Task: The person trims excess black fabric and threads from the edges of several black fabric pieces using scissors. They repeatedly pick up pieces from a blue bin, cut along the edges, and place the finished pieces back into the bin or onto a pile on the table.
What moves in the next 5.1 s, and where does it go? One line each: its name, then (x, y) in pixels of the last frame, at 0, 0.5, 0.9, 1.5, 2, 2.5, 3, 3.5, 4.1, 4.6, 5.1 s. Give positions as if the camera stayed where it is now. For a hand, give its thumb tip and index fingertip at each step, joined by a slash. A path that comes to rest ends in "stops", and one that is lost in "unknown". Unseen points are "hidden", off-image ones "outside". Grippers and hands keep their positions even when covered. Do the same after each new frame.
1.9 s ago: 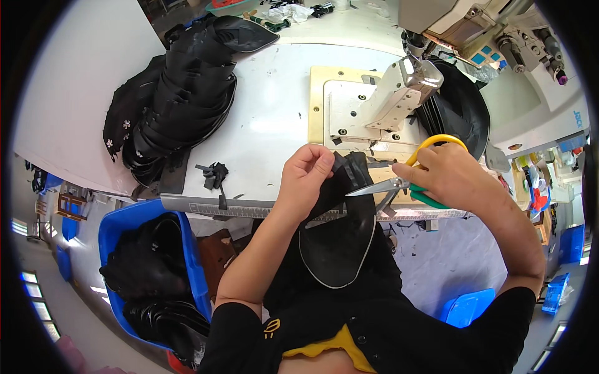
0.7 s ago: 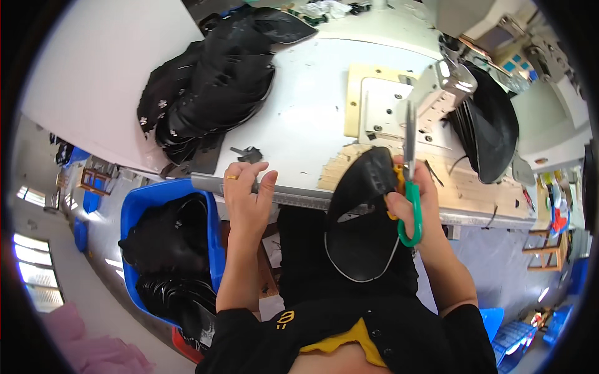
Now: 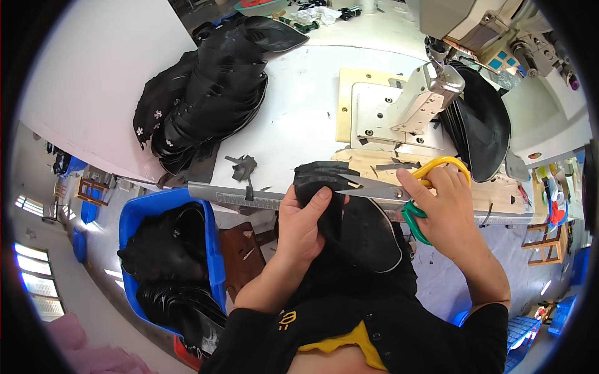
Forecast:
yellow and green scissors: (402, 194) (396, 195) (395, 204) (392, 212) (408, 200) (400, 202) (397, 208) (396, 210) (387, 216) (396, 208) (396, 211)
black shoe upper with flower studs: (348, 215) (346, 218) (345, 225) (350, 231) (345, 226) (341, 226) (342, 227) (339, 227) (343, 231) (342, 224) (335, 223)
left hand: (326, 190)/(324, 178) (329, 202)/(325, 188) (340, 219)/(338, 200) (358, 229)/(354, 212) (341, 217)/(336, 206) (323, 208)/(316, 192) (328, 213)/(320, 196) (326, 215)/(321, 200) (349, 230)/(345, 216) (335, 217)/(328, 204) (318, 208)/(312, 193)
right hand: (405, 207)/(402, 171) (405, 206)/(398, 173) (409, 209)/(396, 180) (407, 218)/(392, 186) (407, 217)/(408, 176) (399, 241)/(398, 187) (400, 230)/(397, 186) (399, 239)/(396, 193) (391, 242)/(386, 197) (394, 236)/(395, 191) (392, 240)/(396, 194)

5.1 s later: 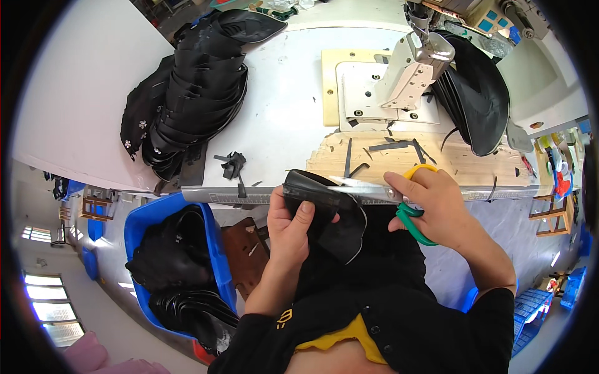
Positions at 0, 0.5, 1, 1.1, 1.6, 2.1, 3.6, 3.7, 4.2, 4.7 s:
yellow and green scissors: (393, 194) (390, 178) (411, 181) (396, 201) (384, 160) (388, 143) (393, 148) (392, 147) (392, 148) (385, 149)
black shoe upper with flower studs: (329, 213) (314, 217) (309, 191) (293, 188) (190, 263) (209, 310) (217, 322) (219, 324) (219, 328) hidden
left hand: (310, 200)/(302, 184) (213, 218)/(251, 225) (232, 160)/(216, 158) (230, 156)/(213, 152) (153, 263)/(138, 256) (171, 319)/(169, 318) (194, 316)/(182, 314) (194, 317)/(183, 317) (194, 320)/(182, 322) (189, 168)/(168, 144)
right hand: (393, 225)/(391, 177) (374, 205)/(382, 151) (388, 206)/(391, 160) (375, 223)/(378, 178) (373, 176)/(362, 143) (381, 144)/(366, 123) (387, 149)/(372, 127) (388, 148)/(372, 126) (387, 148)/(372, 127) (381, 157)/(367, 135)

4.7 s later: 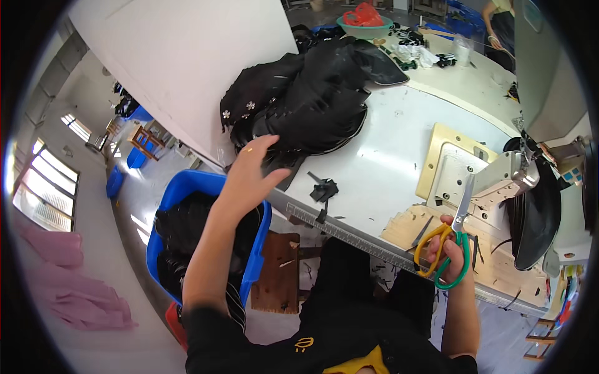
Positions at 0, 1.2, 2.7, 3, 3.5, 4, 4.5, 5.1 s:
yellow and green scissors: (453, 236) (450, 236) (452, 237) (451, 241) (461, 261) (485, 255) stops
small bunch of black shoe uppers: hidden hidden (412, 181) (402, 190) (402, 208) (393, 181) (398, 180) (399, 182)
long nested stack of black shoe uppers: (318, 98) (321, 94) (362, 106) stops
left hand: (282, 173)/(271, 140) (350, 83)/(351, 81) (375, 157)/(393, 133) (390, 128)/(389, 120) (385, 159)/(396, 145) (367, 121)/(371, 105) (373, 136)/(380, 115) (374, 130)/(379, 106)
right hand: (448, 242)/(443, 217) (440, 248)/(438, 221) (443, 244)/(441, 219) (438, 246)/(441, 220) (440, 268)/(457, 237) (477, 259)/(480, 233) stops

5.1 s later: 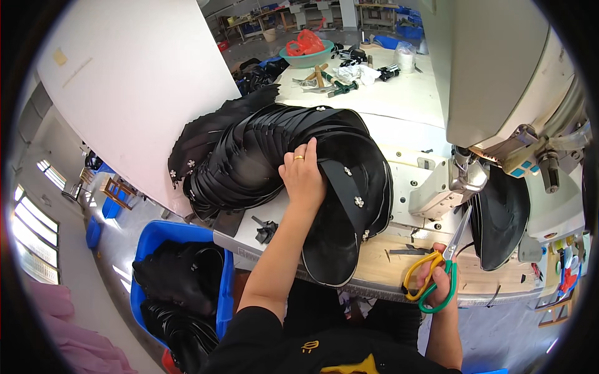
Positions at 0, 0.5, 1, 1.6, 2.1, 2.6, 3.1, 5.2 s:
yellow and green scissors: (444, 262) (447, 261) (443, 270) (449, 270) (449, 269) (449, 275) (448, 272) (465, 279)
small bunch of black shoe uppers: (342, 210) (352, 238) (356, 242) (344, 201) (340, 200) (329, 185) (344, 206) (355, 247)
left hand: (310, 165)/(311, 141) (327, 207)/(330, 194) (336, 206)/(343, 178) (314, 165)/(312, 149) (311, 160)/(291, 133) (295, 149)/(284, 132) (311, 169)/(298, 146) (348, 186)/(353, 175)
right hand: (437, 269)/(435, 245) (435, 272)/(433, 245) (418, 280)/(425, 249) (421, 283)/(426, 252) (422, 284)/(427, 253) (418, 285)/(426, 254) (422, 283)/(428, 252) (396, 262)/(418, 202)

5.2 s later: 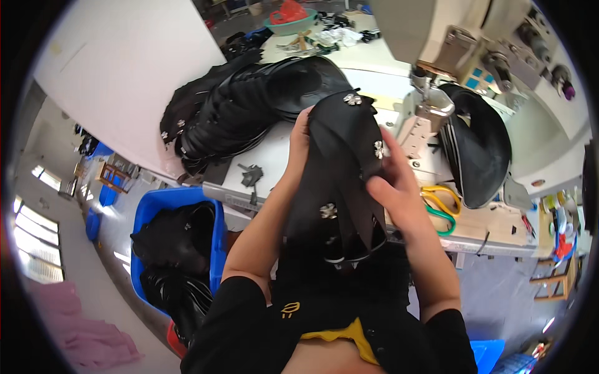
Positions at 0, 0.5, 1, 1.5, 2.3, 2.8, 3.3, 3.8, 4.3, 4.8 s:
small bunch of black shoe uppers: (337, 178) (369, 173) (370, 172) (365, 170) (362, 176) (357, 176) (349, 181) (349, 182) (339, 186) (335, 175)
left hand: (328, 120)/(333, 114) (346, 158)/(364, 151) (342, 166)/(353, 151) (334, 186)/(344, 159) (337, 169)/(336, 150) (331, 178)/(331, 152) (355, 189)/(347, 160) (341, 195)/(339, 172) (300, 185)/(303, 170) (310, 178)/(303, 159)
right hand: (374, 185)/(394, 132) (393, 152)/(393, 124) (401, 149)/(402, 148) (387, 167)/(385, 160) (395, 160)/(395, 133) (397, 150)/(396, 126) (373, 156)/(385, 137) (386, 145)/(391, 122) (400, 130)/(394, 113) (377, 131)/(378, 108)

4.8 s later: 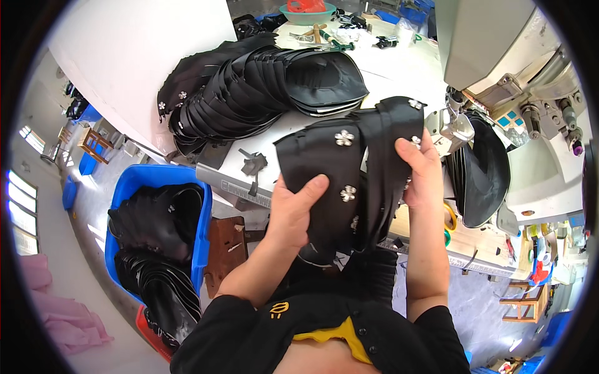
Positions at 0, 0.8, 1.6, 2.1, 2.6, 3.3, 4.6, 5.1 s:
small bunch of black shoe uppers: (351, 178) (349, 158) (374, 167) (374, 168) (351, 170) (353, 167) (104, 212) (183, 317)
single black shoe upper: hidden hidden (335, 166) (467, 198) (481, 188) (476, 197) (480, 174) hidden
left hand: (328, 179)/(318, 156) (346, 151)/(336, 134) (320, 177)/(323, 158) (312, 143)/(339, 149) (343, 161)/(347, 138) (373, 123)/(367, 119) unknown
right hand: (400, 140)/(401, 117) (371, 126)/(392, 111) (333, 223)/(370, 164) (506, 189)/(498, 176) (505, 143)/(505, 138) (398, 189)/(419, 168) (494, 158)/(486, 133) unknown

